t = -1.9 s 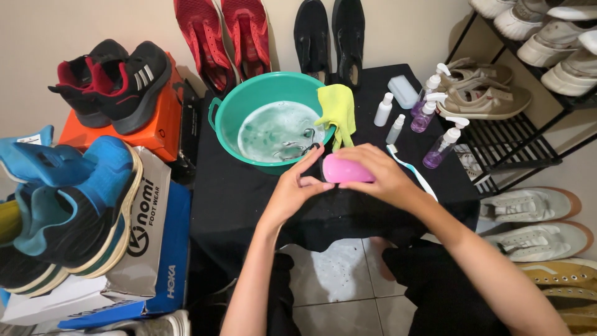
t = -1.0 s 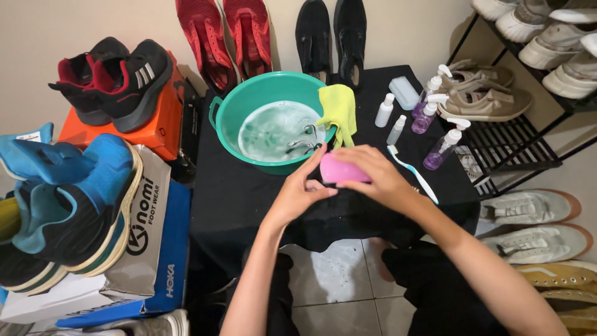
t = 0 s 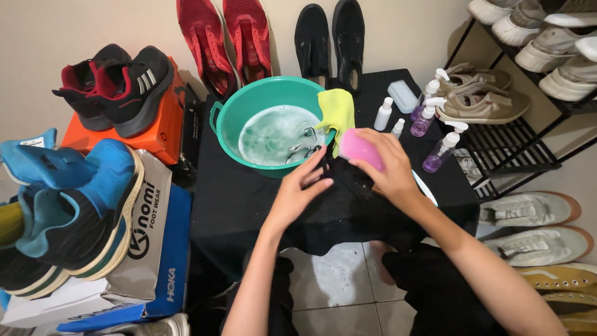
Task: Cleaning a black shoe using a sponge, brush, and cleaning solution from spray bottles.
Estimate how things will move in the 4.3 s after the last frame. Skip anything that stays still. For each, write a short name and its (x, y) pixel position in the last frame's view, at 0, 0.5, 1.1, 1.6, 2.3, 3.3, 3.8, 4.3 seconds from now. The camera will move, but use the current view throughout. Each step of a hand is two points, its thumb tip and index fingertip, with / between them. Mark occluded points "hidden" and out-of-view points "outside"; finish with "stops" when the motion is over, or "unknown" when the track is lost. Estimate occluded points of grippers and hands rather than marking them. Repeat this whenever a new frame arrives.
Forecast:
pink scrub brush: (361, 150) (360, 150) (350, 155) (346, 156) (353, 166) (365, 148) (368, 151) (355, 154)
left hand: (334, 183)/(326, 147) (327, 179)/(322, 151) (333, 190)/(315, 141) (337, 194)/(319, 144) (338, 194)/(320, 142) (337, 186)/(318, 139) (327, 182)/(323, 154) (335, 194)/(322, 147)
right hand: (350, 161)/(355, 134) (351, 160)/(355, 134) (343, 168)/(346, 144) (339, 172)/(340, 148) (349, 182)/(344, 158) (359, 146)/(360, 123) (379, 132)/(367, 133) (349, 172)/(346, 145)

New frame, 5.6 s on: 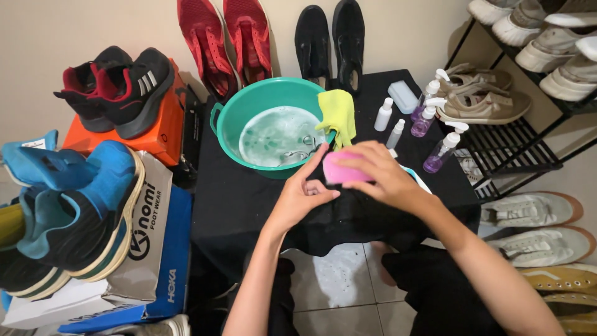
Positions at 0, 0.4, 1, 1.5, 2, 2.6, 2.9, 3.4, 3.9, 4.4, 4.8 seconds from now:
pink scrub brush: (348, 168) (368, 160) (363, 158) (351, 156) (340, 151) (343, 156) (345, 156) (358, 142) (358, 145) (347, 157) (356, 144)
black shoelace: (329, 184) (305, 144) (310, 126) (322, 158) (320, 166) (325, 173) (327, 174) (327, 163) (322, 163) (329, 172) (326, 161)
left hand: (337, 197)/(323, 149) (322, 163)/(286, 119) (313, 118)/(310, 100) (327, 173)/(317, 146) (329, 179)/(316, 144) (334, 184)/(316, 136) (336, 186)/(319, 143) (336, 184)/(317, 140) (330, 169)/(327, 156) (336, 177)/(324, 142) (335, 180)/(321, 141)
right hand: (346, 186)/(338, 163) (362, 157)/(358, 134) (359, 155)/(355, 132) (361, 146)/(356, 141) (339, 168)/(333, 138) (343, 174)/(334, 147) (344, 172)/(335, 147) (356, 153)/(353, 127) (356, 154)/(353, 130) (346, 175)/(340, 148) (353, 163)/(346, 138)

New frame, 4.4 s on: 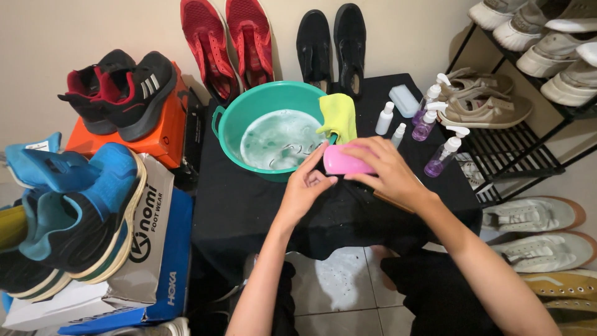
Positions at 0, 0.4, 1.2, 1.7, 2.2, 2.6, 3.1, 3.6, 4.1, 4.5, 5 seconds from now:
pink scrub brush: (349, 161) (358, 147) (347, 155) (381, 148) (384, 157) (383, 164) stops
black shoelace: (330, 175) (327, 163) (329, 172) (324, 162) (319, 157) (321, 156) (318, 155) (324, 156) (336, 164) (341, 167) (345, 169)
purple spray bottle with white trigger: (443, 156) (443, 156) (443, 156) (443, 156) (443, 156) (443, 156) (443, 156) (432, 153) (389, 160) (377, 170) (376, 167)
left hand: (337, 180)/(326, 144) (336, 183)/(323, 144) (334, 181)/(319, 140) (328, 167)/(325, 146) (325, 166)/(317, 140) (328, 168)/(312, 137) (327, 173)/(309, 139) (337, 172)/(314, 130) (347, 186)/(328, 139) (348, 188)/(334, 140) (350, 192)/(339, 142)
right hand: (348, 177)/(342, 150) (355, 165)/(348, 140) (347, 172)/(339, 148) (373, 155)/(389, 131) (379, 167)/(395, 147) (390, 179)/(395, 157) (433, 127)/(472, 105) (424, 158)/(438, 146) (376, 169)/(388, 126) (366, 172)/(355, 146) (367, 170)/(359, 139)

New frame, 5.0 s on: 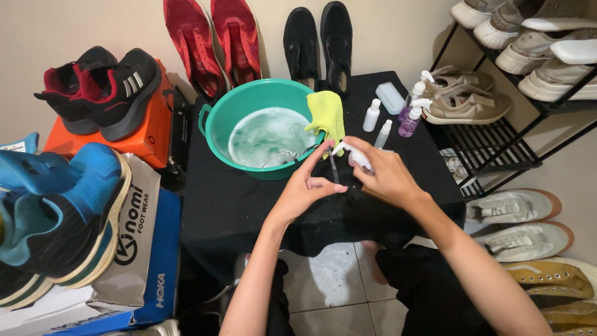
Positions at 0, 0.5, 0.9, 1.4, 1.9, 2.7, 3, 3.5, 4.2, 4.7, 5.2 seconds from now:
pink scrub brush: (371, 158) (371, 158) (371, 158) (371, 158) (363, 157) (320, 116) (284, 125) (273, 134) (318, 127) (294, 146) (292, 150)
black shoelace: (334, 167) (324, 158) (318, 155) (311, 151) (289, 149) (262, 153) (264, 155) (255, 148) (284, 136) (287, 164) (286, 166)
purple spray bottle with white trigger: (364, 164) (427, 149) (431, 152) (432, 160) stops
left hand: (339, 190)/(327, 140) (333, 181)/(316, 135) (328, 174)/(307, 132) (319, 173)/(300, 131) (303, 163)/(272, 125) (278, 166)/(243, 136) (280, 166)/(242, 132) (275, 160)/(235, 127) (301, 155)/(271, 117) (297, 172)/(273, 130) (297, 172)/(274, 128)
right hand: (355, 168)/(347, 137) (413, 128)/(426, 122) (421, 133)/(429, 136) (418, 130)/(479, 110) (357, 165)/(363, 145) (342, 88)/(321, 117) (284, 121)/(297, 110) (284, 127)/(284, 129) (315, 136)/(321, 113) (303, 159)/(294, 135) (303, 164)/(291, 140)

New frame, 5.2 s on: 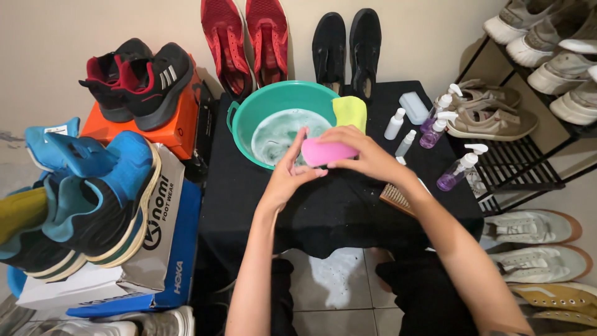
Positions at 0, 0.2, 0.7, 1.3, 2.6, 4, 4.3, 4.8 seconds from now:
pink scrub brush: (327, 151) (332, 141) (336, 135) (333, 141) (342, 142) (341, 133) (356, 120) (357, 122)
black shoelace: (312, 166) (309, 153) (307, 150) (308, 151) (315, 148) (314, 145) (303, 134) (310, 140)
left hand: (323, 173)/(303, 128) (322, 173)/(302, 128) (319, 173)/(298, 127) (322, 172)/(300, 127) (326, 159)/(311, 121) (326, 166)/(305, 119) (320, 141)/(293, 106) (319, 150)/(305, 123)
right hand: (329, 166)/(319, 141) (334, 156)/(327, 131) (334, 152)/(328, 123) (333, 157)/(326, 130) (339, 156)/(332, 132) (341, 150)/(334, 124) (350, 135)/(350, 108) (350, 137)/(350, 109)

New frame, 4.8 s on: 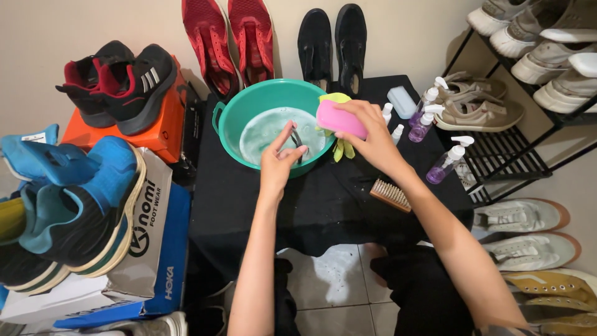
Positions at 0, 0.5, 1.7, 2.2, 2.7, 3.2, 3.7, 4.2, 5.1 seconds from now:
pink scrub brush: (340, 119) (331, 132) (327, 133) (326, 142) (339, 118) (343, 118) (341, 123) (330, 140) (329, 140)
black shoelace: (297, 139) (301, 144) (306, 151) (303, 154) (301, 143) (294, 148) (308, 140) (309, 155) (311, 157)
left hand: (305, 148)/(291, 122) (313, 159)/(295, 125) (316, 165)/(299, 133) (316, 165)/(300, 128) (314, 158)/(292, 121) (298, 141)/(295, 131) (316, 156)/(301, 121) (316, 165)/(302, 126) (317, 167)/(303, 128)
right hand: (336, 135)/(334, 106) (333, 149)/(325, 123) (329, 147)/(318, 125) (328, 155)/(317, 134) (337, 133)/(333, 108) (339, 132)/(336, 105) (336, 138)/(332, 111) (332, 154)/(321, 133) (332, 154)/(320, 134)

